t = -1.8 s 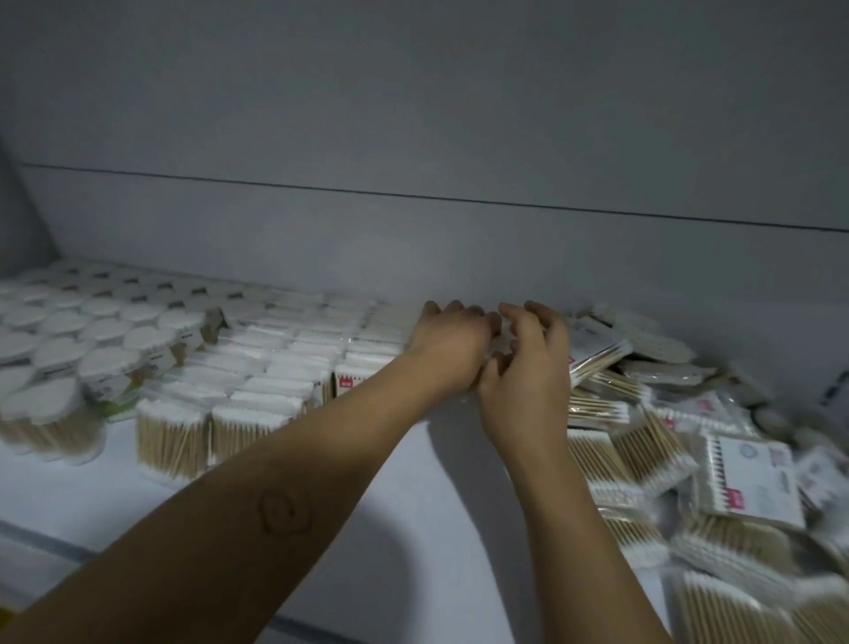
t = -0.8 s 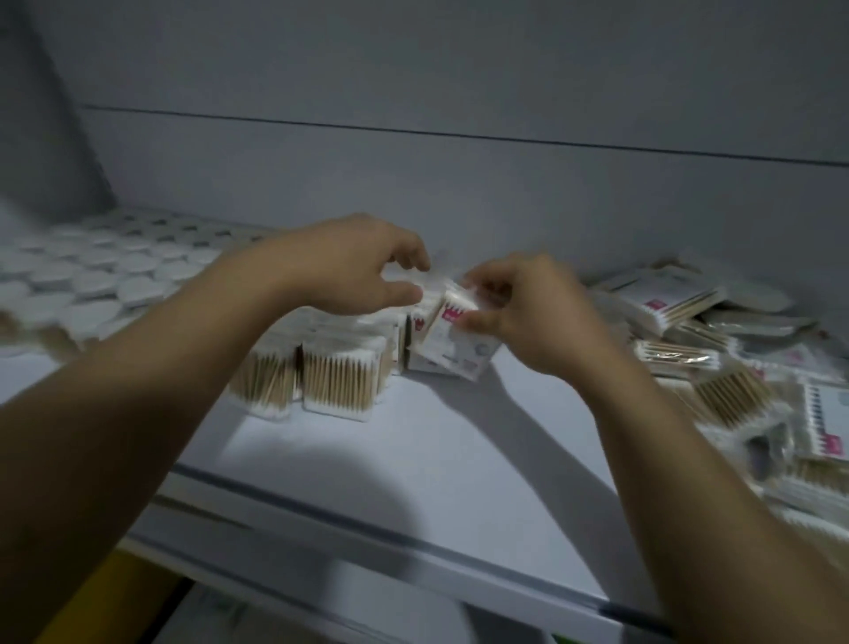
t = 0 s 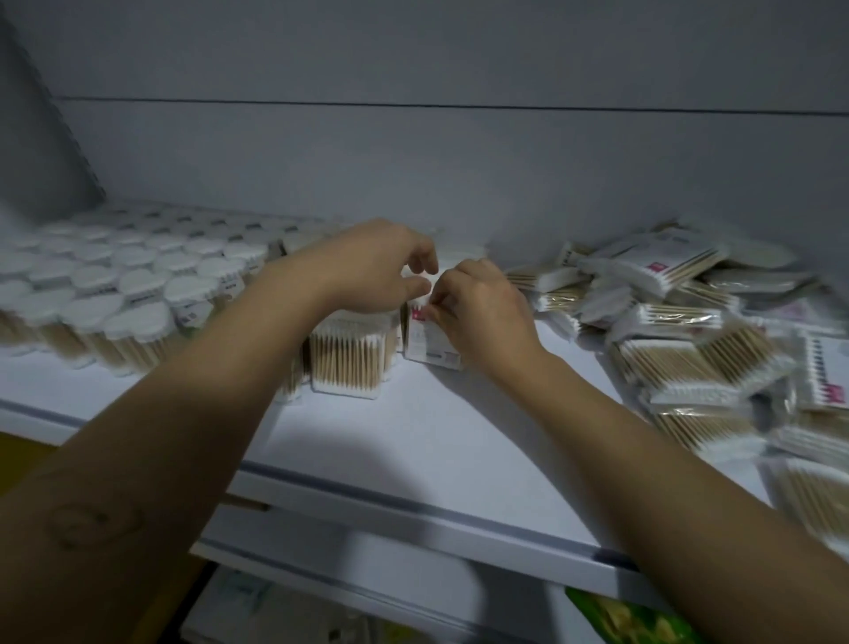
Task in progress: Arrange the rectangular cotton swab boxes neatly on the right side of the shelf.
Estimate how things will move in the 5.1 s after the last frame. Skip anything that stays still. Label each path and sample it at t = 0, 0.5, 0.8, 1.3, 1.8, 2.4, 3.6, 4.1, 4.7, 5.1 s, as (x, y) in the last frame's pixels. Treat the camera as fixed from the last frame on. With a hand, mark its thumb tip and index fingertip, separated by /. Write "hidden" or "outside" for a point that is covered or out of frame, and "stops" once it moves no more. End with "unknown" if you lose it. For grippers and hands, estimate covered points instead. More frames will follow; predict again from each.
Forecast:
rectangular cotton swab pack: (666, 262) (663, 258) (661, 256) (627, 231) (497, 280) (441, 350) (417, 336) (417, 336) (417, 336) hidden
rectangular cotton swab pack: (670, 369) (670, 369) (670, 369) (670, 369) (670, 369) (670, 369) (708, 382) (542, 316) (438, 346) (427, 359)
left hand: (431, 279)/(437, 268) (530, 263)/(539, 230) (691, 279)/(665, 201) (645, 267)/(660, 161) (491, 272)/(491, 241) (445, 325)/(459, 284) (674, 387)/(723, 361) (545, 345)/(528, 315) (327, 355)/(334, 306) (324, 346)/(347, 311)
right hand: (428, 311)/(441, 306) (583, 281)/(588, 234) (687, 284)/(693, 228) (677, 230)/(692, 195) (509, 309)/(532, 285) (445, 349)/(459, 339) (728, 398)/(734, 347) (564, 325)/(601, 268) (441, 343)/(457, 328) (428, 339)/(433, 321)

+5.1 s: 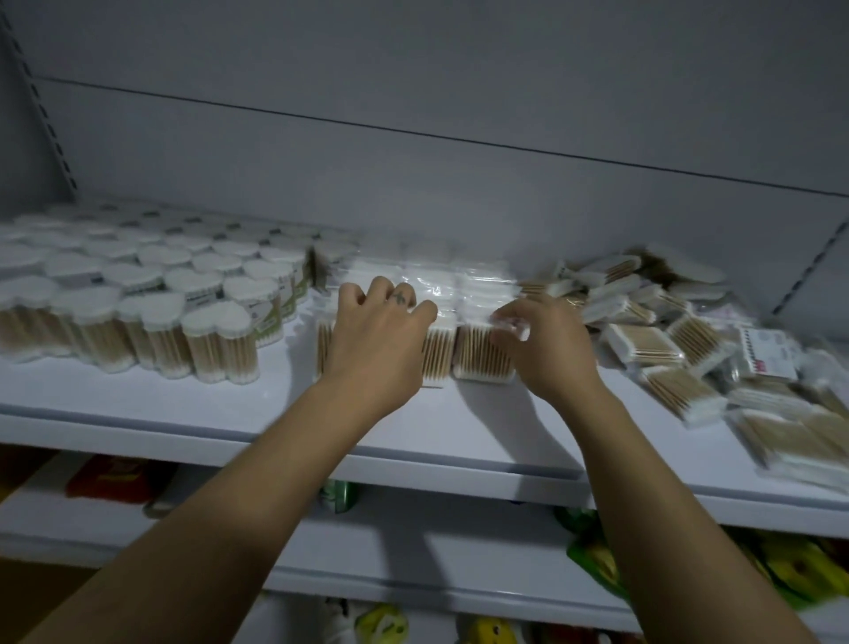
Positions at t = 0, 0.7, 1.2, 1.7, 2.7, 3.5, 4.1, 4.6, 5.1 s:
rectangular cotton swab pack: (541, 288) (541, 288) (542, 292) (567, 257) (576, 257) (521, 275) (520, 281) (545, 271) hidden
rectangular cotton swab pack: hidden hidden hidden hidden hidden (562, 288) (601, 252) (613, 240) (586, 269)
left hand: (410, 339)/(428, 309) (540, 283)/(528, 257) (536, 301)/(534, 273) (567, 240)/(563, 245) (577, 258)/(579, 248) (519, 253)/(527, 239) (519, 250)/(521, 250) (590, 251)/(571, 212) (566, 260)/(571, 243)
right hand: (493, 333)/(493, 318) (570, 305)/(578, 275) (561, 299)/(562, 285) (580, 269)/(610, 228) (564, 262)/(583, 245) (558, 302)/(562, 294) (591, 276)/(602, 278) (612, 242)/(610, 241) (579, 264)/(581, 242)

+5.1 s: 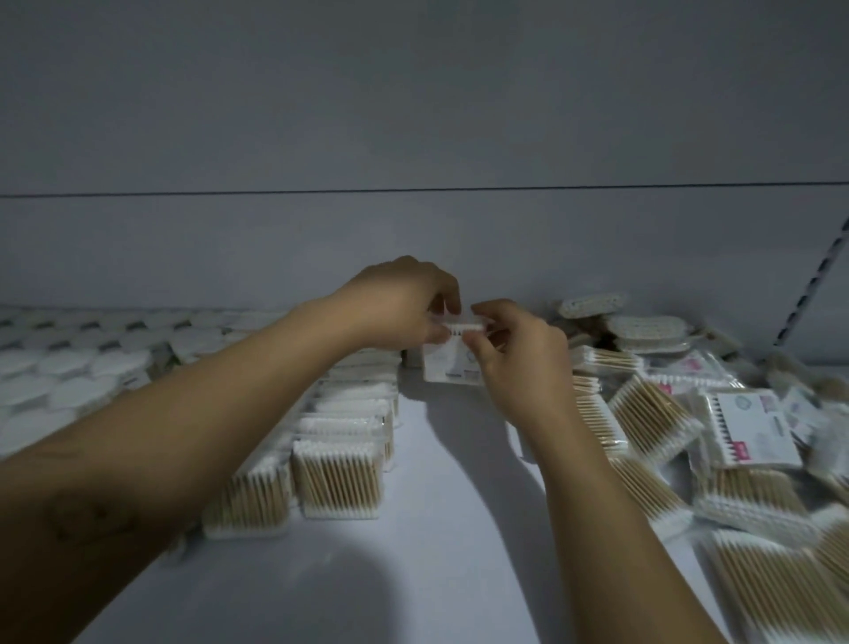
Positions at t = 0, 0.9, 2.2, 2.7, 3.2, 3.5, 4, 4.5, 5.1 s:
rectangular cotton swab pack: (455, 352) (427, 352) (425, 352) (425, 352) hidden hidden hidden hidden hidden
rectangular cotton swab pack: hidden (494, 348) (452, 327) (461, 299) (442, 359) (431, 365) stops
rectangular cotton swab pack: hidden (492, 336) (492, 336) (492, 336) (492, 336) (492, 336) (492, 336) (505, 335) (489, 290)
left hand: (453, 329)/(463, 302) (431, 328)/(437, 307) (451, 310)/(460, 284) (445, 302)/(431, 272) (450, 341)/(454, 318) (419, 334)/(432, 328) (468, 324)/(452, 299) (493, 322)/(483, 313) (477, 264)/(478, 247)
right hand: (471, 332)/(474, 301) (517, 353)/(509, 335) (472, 337)/(465, 298) (479, 319)/(482, 292) (534, 332)/(531, 289) (512, 340)/(508, 305) (514, 346)/(513, 323) (511, 375)/(520, 351) (495, 301)/(514, 278)

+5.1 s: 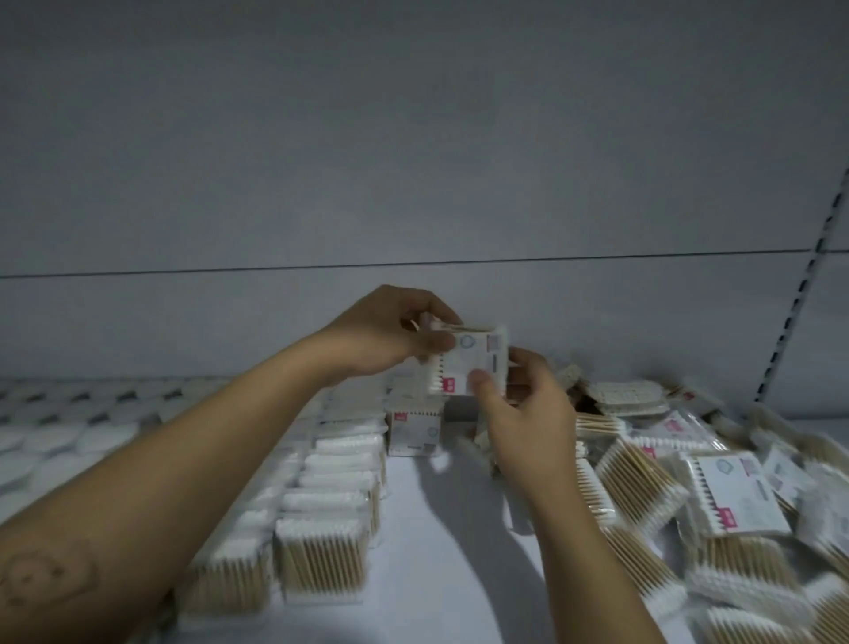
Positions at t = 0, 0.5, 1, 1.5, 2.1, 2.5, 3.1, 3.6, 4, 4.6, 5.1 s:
rectangular cotton swab pack: (468, 361) (425, 442) (416, 452) (416, 456) (416, 456) (416, 456) (416, 456) hidden hidden hidden hidden
rectangular cotton swab pack: hidden (495, 414) (495, 414) (513, 410) (501, 386) (472, 413) (439, 438) (423, 458) stops
rectangular cotton swab pack: hidden hidden hidden hidden hidden hidden hidden hidden hidden (501, 423) (531, 433)
left hand: (457, 336)/(458, 319) (442, 419)/(451, 386) (429, 416)/(438, 402) (513, 414)/(504, 388) (502, 351)/(498, 351) (474, 361)/(477, 359) (424, 420)/(448, 377) (417, 430)/(422, 396) (408, 420)/(410, 412) (425, 428)/(403, 408) (517, 460)/(511, 426)
right hand: (475, 371)/(493, 348) (519, 389)/(514, 369) (523, 399)/(516, 371) (528, 434)/(528, 398) (530, 422)/(539, 386) (462, 420)/(481, 412) (460, 431)/(493, 377) (454, 453)/(465, 412) (459, 453)/(467, 419) (521, 436)/(518, 394) (559, 442)/(542, 397)

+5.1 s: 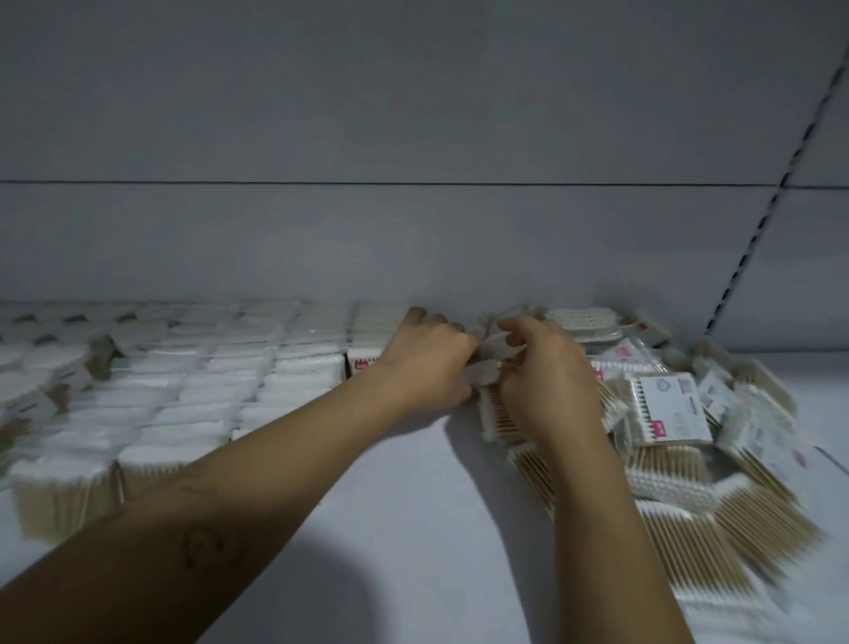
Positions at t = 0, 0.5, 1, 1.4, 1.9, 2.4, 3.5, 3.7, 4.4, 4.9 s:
rectangular cotton swab pack: (488, 356) (458, 333) (379, 388) (379, 390) (372, 392) (372, 392) hidden hidden hidden hidden
rectangular cotton swab pack: (499, 416) (499, 416) (499, 416) (506, 424) (512, 432) (485, 407) (373, 411) (375, 404) (359, 394) (359, 394)
rectangular cotton swab pack: (533, 474) (533, 474) (533, 474) (533, 474) (533, 474) (533, 474) hidden hidden (640, 527) (602, 511)
left hand: (474, 382)/(471, 352) (449, 314)/(444, 314) (383, 364)/(380, 341) (361, 356)/(363, 353) (508, 455)/(525, 381) (483, 408)/(473, 361) (405, 485)/(400, 445) (403, 477)/(402, 439) (622, 553)/(557, 440) (500, 426)/(517, 453)
right hand: (513, 363)/(500, 321) (465, 333)/(487, 296) (404, 388)/(417, 360) (425, 379)/(428, 346) (516, 436)/(516, 392) (510, 401)/(520, 371) (377, 387)/(386, 372) (396, 394)/(389, 358) (597, 486)/(568, 452) (555, 467)/(542, 405)

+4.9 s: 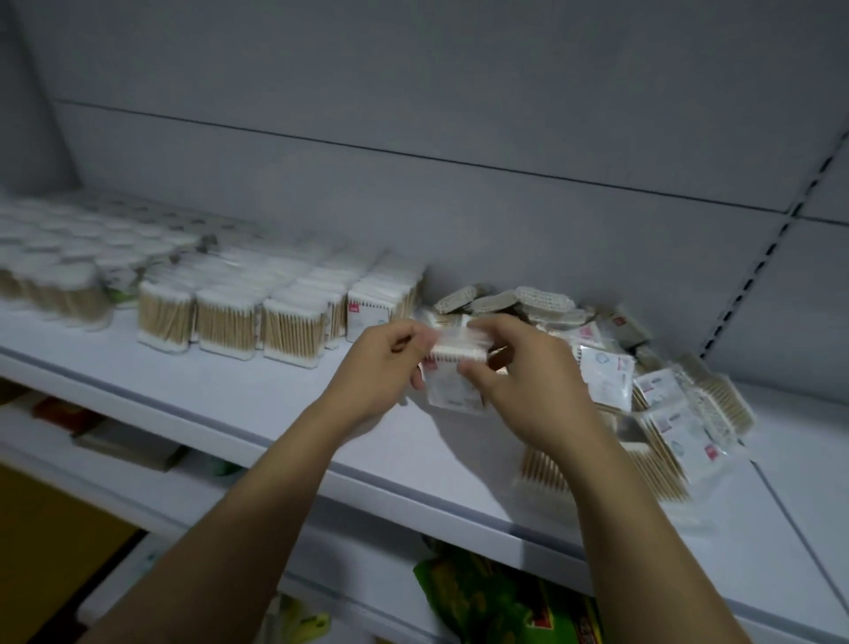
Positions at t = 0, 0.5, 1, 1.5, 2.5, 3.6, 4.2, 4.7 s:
rectangular cotton swab pack: (456, 369) (381, 332) (366, 325) (358, 321) (334, 318) hidden hidden hidden
rectangular cotton swab pack: (491, 331) (491, 331) (491, 331) (459, 332) (401, 351) (364, 345) stops
rectangular cotton swab pack: (547, 470) (547, 470) (547, 470) (547, 470) (547, 470) (536, 461) (402, 399) (365, 330)
left hand: (433, 330)/(440, 351) (368, 348)/(363, 350) (364, 353)/(366, 328) (389, 354)/(392, 332) (349, 365)/(351, 333) (501, 490)/(541, 431) (406, 392)/(413, 375) (275, 311)/(282, 303)
right hand: (458, 361)/(466, 321) (391, 320)/(400, 313) (387, 333)/(380, 304) (441, 339)/(449, 301) (385, 346)/(394, 335) (546, 469)/(549, 480) (396, 395)/(441, 331) (372, 336)/(381, 331)

